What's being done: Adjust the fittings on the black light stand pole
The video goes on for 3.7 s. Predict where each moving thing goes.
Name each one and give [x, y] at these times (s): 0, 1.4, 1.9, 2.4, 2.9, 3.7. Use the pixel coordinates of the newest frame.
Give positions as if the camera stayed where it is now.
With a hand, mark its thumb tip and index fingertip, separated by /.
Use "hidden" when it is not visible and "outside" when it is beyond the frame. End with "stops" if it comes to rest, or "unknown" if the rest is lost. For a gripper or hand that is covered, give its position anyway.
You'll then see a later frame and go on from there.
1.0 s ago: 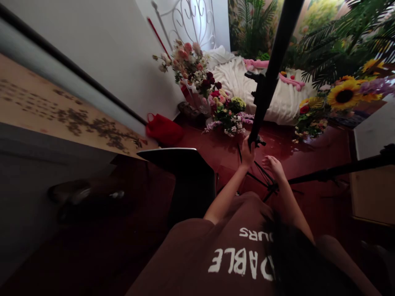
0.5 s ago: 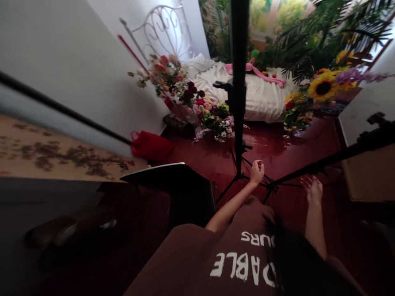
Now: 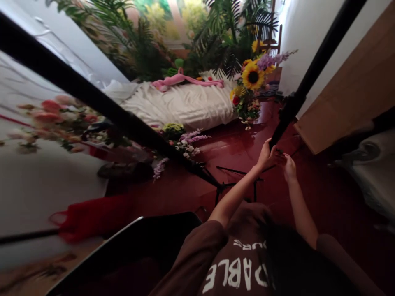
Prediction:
black light stand: [290, 111] [286, 115] [289, 115] [290, 115] [285, 119] [284, 119]
right hand: [285, 152]/[281, 153] [279, 152]/[281, 153] [290, 122]/[298, 104] [284, 119]/[292, 102] [271, 140]/[280, 126] [282, 147]/[282, 146]

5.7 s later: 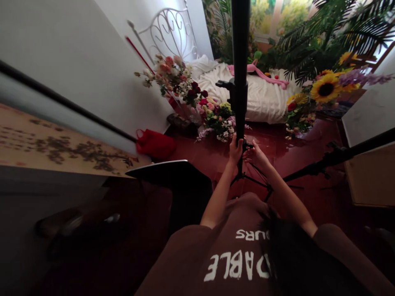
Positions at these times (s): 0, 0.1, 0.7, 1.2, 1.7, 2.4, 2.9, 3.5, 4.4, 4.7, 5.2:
left hand: [240, 139]/[243, 137] [241, 140]/[242, 137] [243, 139]/[242, 136] [243, 140]/[242, 138] [244, 139]/[243, 137] [242, 140]/[241, 135] [241, 140]/[241, 136] [240, 140]/[241, 137] [236, 152]/[237, 146] [252, 161]/[252, 160] [316, 165]/[318, 159]
right hand: [253, 139]/[247, 151] [251, 139]/[248, 150] [247, 143]/[248, 147] [244, 146]/[248, 128] [232, 114]/[239, 92] [233, 134]/[238, 119] [244, 146]/[244, 134] [251, 142]/[250, 140] [272, 159]/[269, 155] [301, 174]/[301, 171] [315, 187]/[313, 183]

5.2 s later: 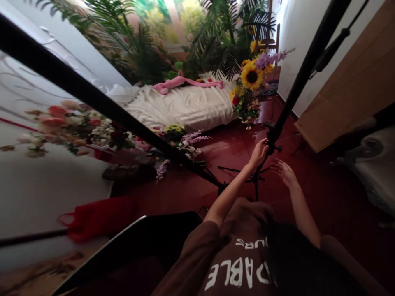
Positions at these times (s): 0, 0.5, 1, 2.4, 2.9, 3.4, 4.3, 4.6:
right hand: [278, 163]/[275, 160] [283, 141]/[276, 148] [278, 148]/[276, 151] [269, 140]/[273, 131] [278, 116]/[290, 97] [279, 150]/[277, 145] [281, 143]/[282, 143] [279, 142]/[281, 144]

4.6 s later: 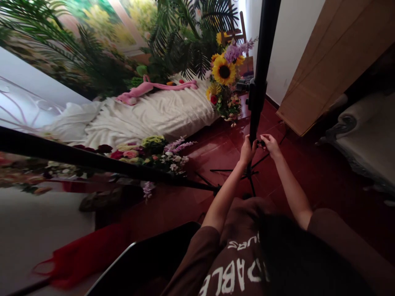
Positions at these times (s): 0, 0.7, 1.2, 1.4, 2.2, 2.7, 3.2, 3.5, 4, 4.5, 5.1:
black light stand: [120, 167] [120, 167] [120, 167] [109, 161] [110, 160] [106, 163] [101, 159] [88, 165] [95, 163] [110, 158] [103, 158]
black light stand: [256, 105] [259, 113] stops
left hand: [256, 140]/[253, 136] [193, 191]/[195, 193] [164, 179]/[166, 173] [163, 176]/[168, 170] [167, 173]/[168, 169] stops
right hand: [260, 135]/[262, 136] [262, 141]/[262, 146] [218, 154]/[220, 160] [195, 163]/[199, 171] [173, 177]/[180, 177] [166, 186]/[159, 175] [137, 180]/[141, 171] [102, 173]/[103, 161] [159, 183]/[157, 172] [174, 172]/[181, 164] [176, 177]/[183, 172]

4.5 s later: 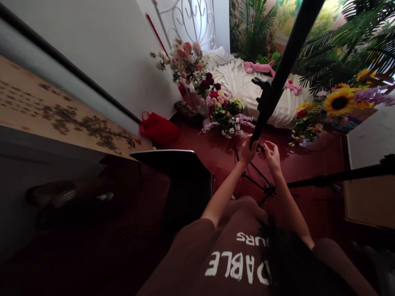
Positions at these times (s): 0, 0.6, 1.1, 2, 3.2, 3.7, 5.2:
black light stand: [358, 173] [358, 173] [358, 173] [358, 173] [378, 161] [377, 160] [372, 163]
left hand: [256, 141]/[255, 137] [256, 141]/[255, 137] [256, 141]/[255, 138] [267, 166]/[266, 163] [329, 182]/[328, 179] [329, 182]/[328, 179] [327, 182]/[326, 175]
right hand: [264, 144]/[266, 142] [264, 148]/[264, 149] [265, 144]/[262, 150] [299, 178]/[295, 181] [332, 191]/[332, 188] [342, 189]/[337, 194] [343, 175]/[358, 169]

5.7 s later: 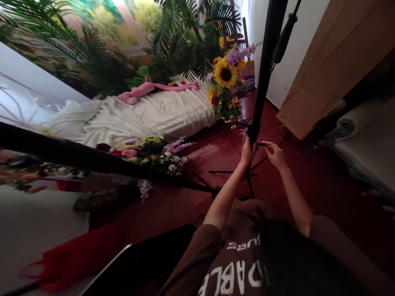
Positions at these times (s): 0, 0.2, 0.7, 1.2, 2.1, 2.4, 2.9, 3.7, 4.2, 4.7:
black light stand: [114, 165] [114, 165] [114, 165] [114, 165] [111, 159] [114, 158] [114, 158] [119, 156] [90, 171] [96, 173]
black light stand: [259, 107] [258, 108] [257, 110] [263, 120] stops
left hand: [257, 142]/[253, 139] [257, 142]/[253, 139] [255, 145]/[252, 139] [192, 187]/[199, 187] [165, 178]/[168, 173] stops
right hand: [263, 148]/[261, 143] [263, 145]/[263, 138] [261, 139]/[263, 139] unknown

